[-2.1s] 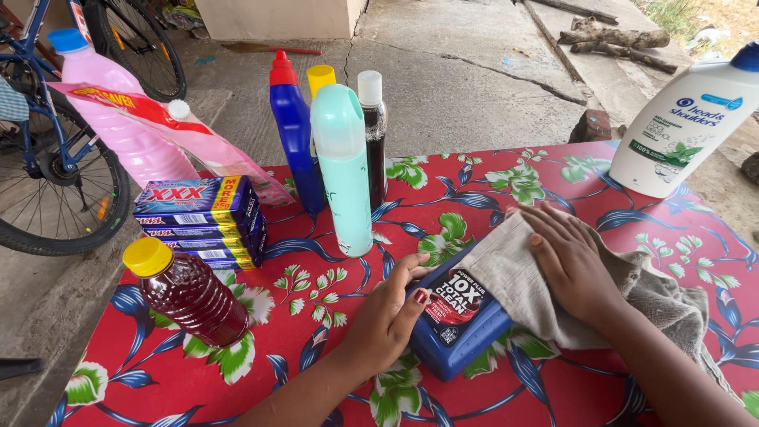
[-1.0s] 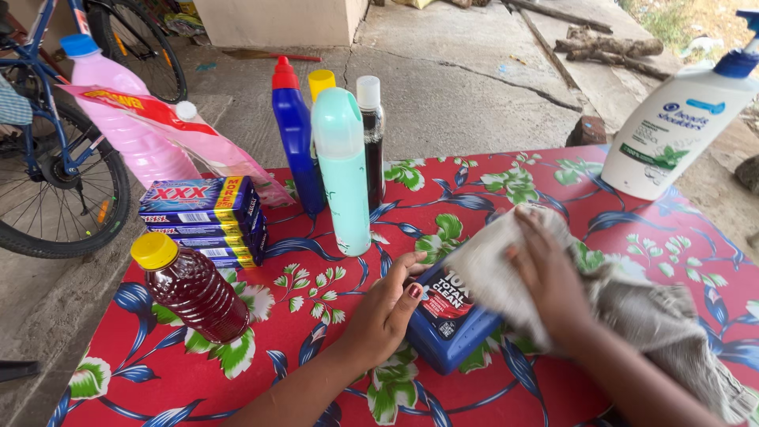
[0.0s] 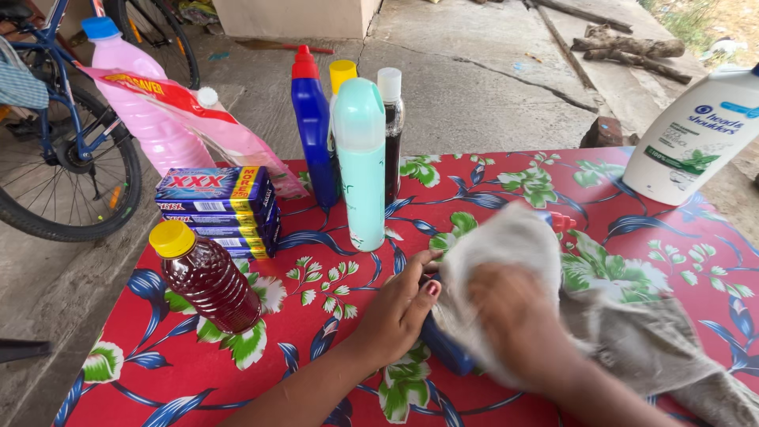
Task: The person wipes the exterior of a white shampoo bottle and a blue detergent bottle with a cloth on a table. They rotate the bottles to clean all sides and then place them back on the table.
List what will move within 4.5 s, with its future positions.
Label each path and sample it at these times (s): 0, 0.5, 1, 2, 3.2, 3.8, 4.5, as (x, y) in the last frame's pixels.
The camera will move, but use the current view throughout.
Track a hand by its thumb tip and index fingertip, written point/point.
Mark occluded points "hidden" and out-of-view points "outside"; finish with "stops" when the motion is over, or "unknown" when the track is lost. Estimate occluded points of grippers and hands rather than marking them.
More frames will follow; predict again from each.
blue Harpic bottle with red cap: (457, 326) (479, 301) (529, 229) (555, 217) (490, 295) (506, 294) (475, 297)
grey-beige cloth: (563, 314) (590, 286) (553, 331) (554, 313) (599, 295) (612, 299) (589, 297)
left hand: (437, 282)/(437, 255) (433, 286)/(431, 249) (427, 280)/(432, 247) (433, 287)/(433, 253) (464, 319)/(445, 258) (458, 361)/(481, 307) (456, 338)/(440, 236)
right hand: (476, 310)/(470, 287) (524, 249)/(503, 221) (460, 322)/(448, 306) (480, 287)/(471, 250) (555, 230)/(549, 207) (589, 220)/(588, 222) (546, 243)/(533, 224)

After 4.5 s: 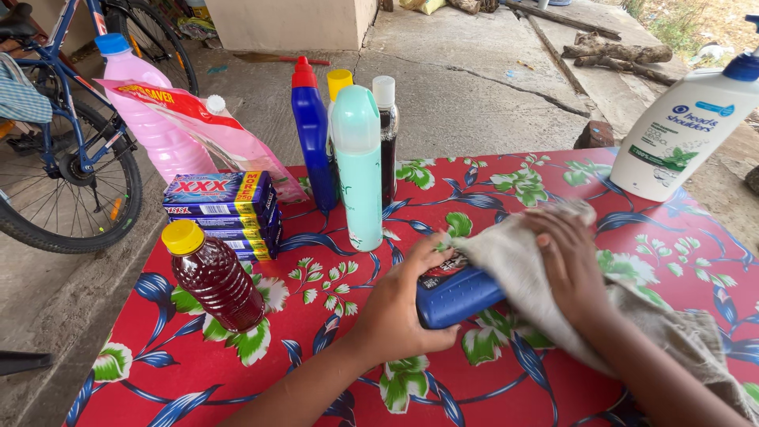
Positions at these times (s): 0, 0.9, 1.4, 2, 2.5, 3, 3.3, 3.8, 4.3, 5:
blue Harpic bottle with red cap: (472, 291) (497, 288) (557, 246) (466, 330) (498, 297) (571, 245) (496, 297) (573, 243) (499, 292) (494, 277)
grey-beige cloth: (581, 291) (585, 291) (536, 322) (561, 300) (574, 294) (537, 329) (573, 296) (555, 321) (593, 293) (591, 290)
left hand: (455, 330)/(438, 234) (483, 357)/(465, 270) (478, 369)/(470, 286) (480, 369)/(472, 292) (485, 362)/(467, 277) (477, 331)/(487, 289) (487, 361)/(466, 277) (478, 343)/(491, 302) (483, 354)/(465, 278) (470, 330)/(456, 272)
right hand: (539, 239)/(526, 222) (568, 220)/(545, 223) (450, 328)/(435, 293) (509, 291)/(499, 253) (577, 230)/(564, 215) (451, 339)/(444, 293) (570, 221)/(560, 222) (472, 322)/(453, 292) (577, 231)/(559, 213) (560, 220)/(538, 211)

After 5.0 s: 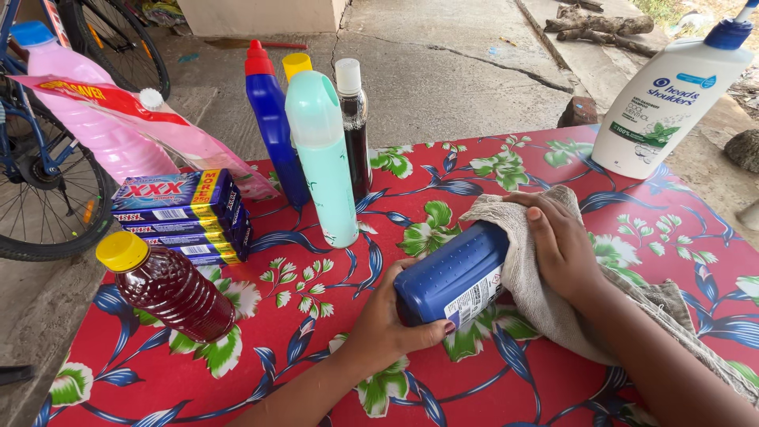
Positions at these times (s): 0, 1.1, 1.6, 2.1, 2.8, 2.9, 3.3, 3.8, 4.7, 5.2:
blue Harpic bottle with red cap: (468, 270) (452, 274) (458, 270) (516, 223) (420, 300) (516, 222) (460, 267) (442, 281) (458, 267) (436, 286)
grey-beige cloth: (569, 279) (565, 272) (568, 270) (535, 303) (542, 295) (534, 302) (573, 272) (564, 282) (570, 271) (553, 283)
left hand: (444, 328)/(430, 266) (451, 334)/(398, 247) stops
right hand: (536, 207)/(513, 197) (494, 239)/(489, 209) (499, 231)/(496, 194) (439, 309)/(421, 265) (447, 296)/(436, 252) (437, 313)/(420, 270) (507, 230)/(502, 197) (479, 263)/(464, 226) (503, 232)/(495, 196) (468, 268)/(455, 226)

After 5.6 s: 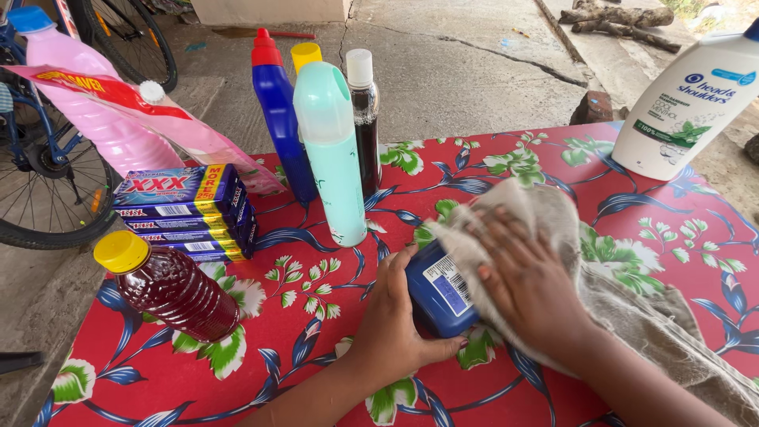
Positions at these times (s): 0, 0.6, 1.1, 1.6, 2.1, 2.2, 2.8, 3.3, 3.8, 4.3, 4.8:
blue Harpic bottle with red cap: (448, 285) (459, 278) (473, 270) (537, 223) (481, 262) (474, 267) (467, 272) (447, 287) (475, 264) (545, 222) (476, 267)
grey-beige cloth: (569, 287) (580, 283) (590, 277) (547, 307) (605, 274) (596, 269) (589, 276) (570, 289) (599, 270) (544, 303) (598, 270)
left hand: (462, 345)/(410, 249) (462, 345)/(411, 250) (464, 346)/(411, 249) (462, 347)/(427, 254) (463, 345)/(409, 248) (463, 346)/(409, 247) (459, 342)/(408, 247) (462, 345)/(411, 249) (462, 346)/(408, 246) (461, 347)/(420, 252) (463, 344)/(412, 248)
right hand: (486, 270)/(479, 222) (501, 248)/(501, 208) (526, 230)/(523, 189) (440, 328)/(421, 278) (542, 217)/(542, 188) (522, 231)/(524, 195) (510, 237)/(507, 200) (479, 274)/(472, 231) (536, 218)/(537, 188) (443, 319)/(427, 268) (535, 224)/(535, 191)

